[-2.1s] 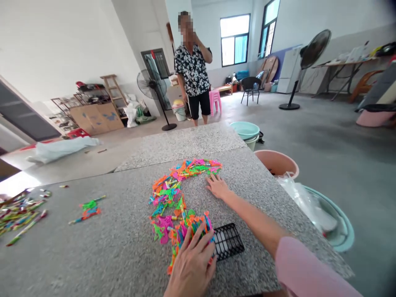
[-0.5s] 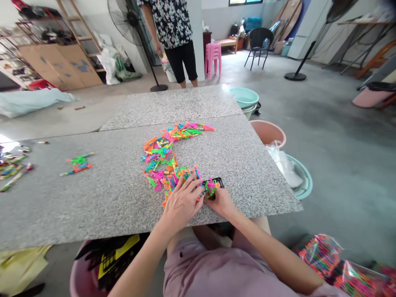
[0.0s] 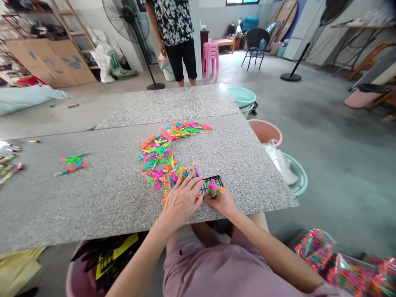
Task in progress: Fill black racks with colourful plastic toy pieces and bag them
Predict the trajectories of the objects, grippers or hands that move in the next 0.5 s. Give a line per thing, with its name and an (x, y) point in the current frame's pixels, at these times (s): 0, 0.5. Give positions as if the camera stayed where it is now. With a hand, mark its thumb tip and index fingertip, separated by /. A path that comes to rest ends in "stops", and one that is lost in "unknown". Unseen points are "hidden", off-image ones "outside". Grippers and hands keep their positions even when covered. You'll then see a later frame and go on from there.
green and pink toy pieces: (214, 188) (201, 191)
right hand: (207, 197)/(209, 200) (205, 195)/(202, 192)

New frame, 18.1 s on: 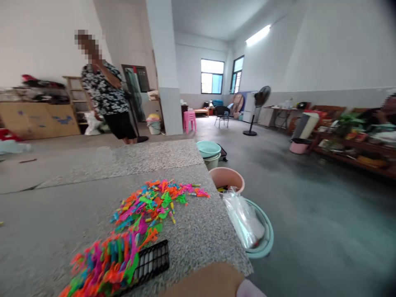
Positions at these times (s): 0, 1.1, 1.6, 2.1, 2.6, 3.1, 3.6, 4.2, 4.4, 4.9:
black plastic rack: (133, 271) (124, 274) (128, 277) stops
orange and green toy pieces: hidden hidden hidden (158, 212) (154, 256) (154, 263) hidden hidden hidden hidden
pink and green toy pieces: hidden hidden hidden hidden hidden hidden hidden (147, 244) (139, 257) (167, 242)

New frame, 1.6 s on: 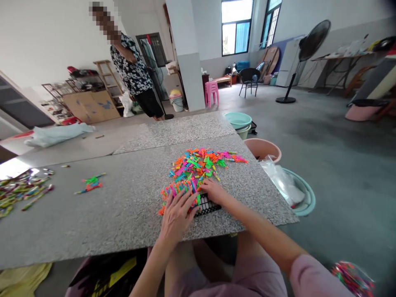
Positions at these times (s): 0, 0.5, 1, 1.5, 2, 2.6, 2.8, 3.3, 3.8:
orange and green toy pieces: hidden (205, 168) (209, 196) (209, 201) hidden hidden hidden hidden hidden
pink and green toy pieces: hidden hidden hidden hidden hidden (211, 182) (209, 189) (218, 188) (207, 191)
left hand: (196, 208)/(199, 195) (199, 207)/(201, 192) (197, 207)/(202, 194) (197, 207)/(201, 195) (204, 205)/(206, 195) (211, 189)/(201, 173) (221, 187)/(218, 188) (200, 200)/(205, 194) (198, 207)/(205, 198)
right hand: (207, 189)/(200, 189) (208, 174)/(205, 174) (212, 204)/(213, 202) (205, 211)/(206, 210) (209, 201)/(208, 196) (222, 190)/(225, 191) (221, 195)/(226, 200) (216, 193)/(215, 191) (202, 196)/(202, 196)

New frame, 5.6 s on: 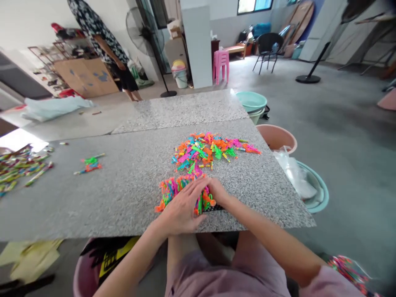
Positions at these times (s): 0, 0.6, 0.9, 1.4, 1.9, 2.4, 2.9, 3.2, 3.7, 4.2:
left hand: (202, 213)/(211, 184) (197, 213)/(207, 179) (196, 213)/(207, 179) (197, 210)/(208, 181) (200, 209)/(210, 194) (200, 208)/(210, 191) (201, 207)/(211, 190) (201, 206)/(209, 195) (207, 211)/(208, 206) (205, 209)/(208, 206)
right hand: (201, 192)/(198, 192) (216, 208)/(212, 198) (206, 202)/(206, 203) (208, 207)/(207, 208) (206, 210)/(205, 213) (206, 211)/(205, 211) (218, 207)/(216, 207) (236, 192)/(233, 186) (202, 210)/(200, 209) (202, 210)/(201, 210)

